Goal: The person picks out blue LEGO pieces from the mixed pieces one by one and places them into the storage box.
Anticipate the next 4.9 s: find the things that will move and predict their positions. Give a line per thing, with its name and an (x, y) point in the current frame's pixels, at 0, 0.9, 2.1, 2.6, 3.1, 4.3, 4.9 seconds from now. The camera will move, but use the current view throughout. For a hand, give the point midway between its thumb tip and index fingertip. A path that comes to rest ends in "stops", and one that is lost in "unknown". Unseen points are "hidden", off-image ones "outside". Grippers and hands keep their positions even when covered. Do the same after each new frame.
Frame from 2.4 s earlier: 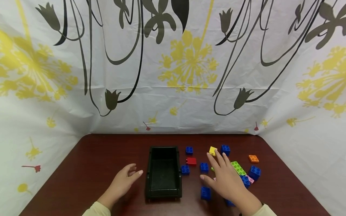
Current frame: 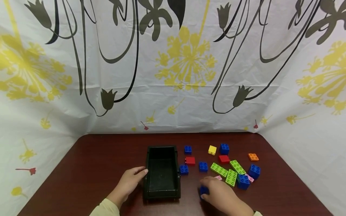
blue square LEGO brick: (204, 191) (203, 192) (198, 176) (181, 175) (163, 178) (152, 183) (152, 184)
right hand: (203, 192) (204, 194) (198, 178) (181, 176) (162, 180) (153, 185) (152, 185)

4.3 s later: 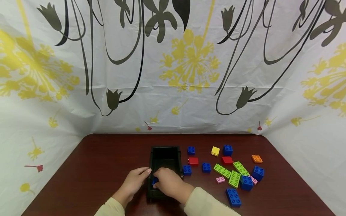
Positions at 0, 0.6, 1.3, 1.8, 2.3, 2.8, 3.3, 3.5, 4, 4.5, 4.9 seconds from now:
right hand: (156, 184) (156, 184) (155, 186) (156, 186) (156, 186) (160, 180) (166, 169) (171, 165) (184, 164) (189, 166) (188, 169)

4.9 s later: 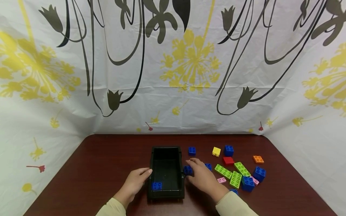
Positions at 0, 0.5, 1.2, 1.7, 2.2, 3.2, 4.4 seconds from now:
blue square LEGO brick: (188, 170) (187, 171) (187, 170) (187, 170) (187, 170) (190, 164) (175, 166)
right hand: (189, 170) (189, 173) (190, 171) (191, 172) (191, 172) (192, 166) (176, 167)

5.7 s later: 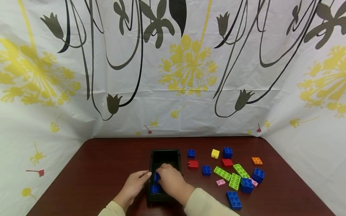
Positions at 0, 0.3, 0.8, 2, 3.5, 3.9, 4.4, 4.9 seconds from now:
right hand: (161, 178) (160, 179) (159, 180) (159, 182) (160, 171) (169, 165) (183, 159) (196, 160)

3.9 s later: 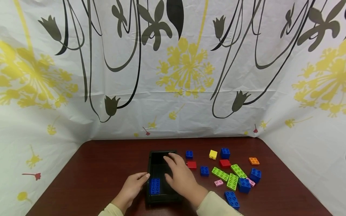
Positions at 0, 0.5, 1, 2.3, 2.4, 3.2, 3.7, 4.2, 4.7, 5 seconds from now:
blue square LEGO brick: (204, 171) (204, 171) hidden (203, 171) (203, 170) (203, 171) (203, 171) (200, 167) (194, 163) (191, 161)
right hand: (167, 166) (181, 160) (194, 160) (206, 172) (206, 172) (206, 172) (205, 172) (202, 169) (196, 164) (193, 162)

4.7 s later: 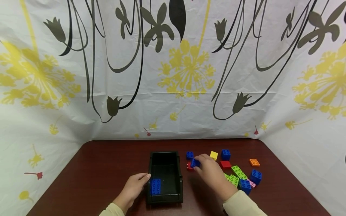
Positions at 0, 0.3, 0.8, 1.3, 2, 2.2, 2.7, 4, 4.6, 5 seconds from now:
blue square LEGO brick: (195, 163) (192, 161) (182, 162) (172, 164) (163, 169) (162, 170) (159, 172) (155, 174) stops
right hand: (197, 164) (194, 163) (184, 163) (174, 165) (165, 170) (164, 172) (162, 173) (159, 173) stops

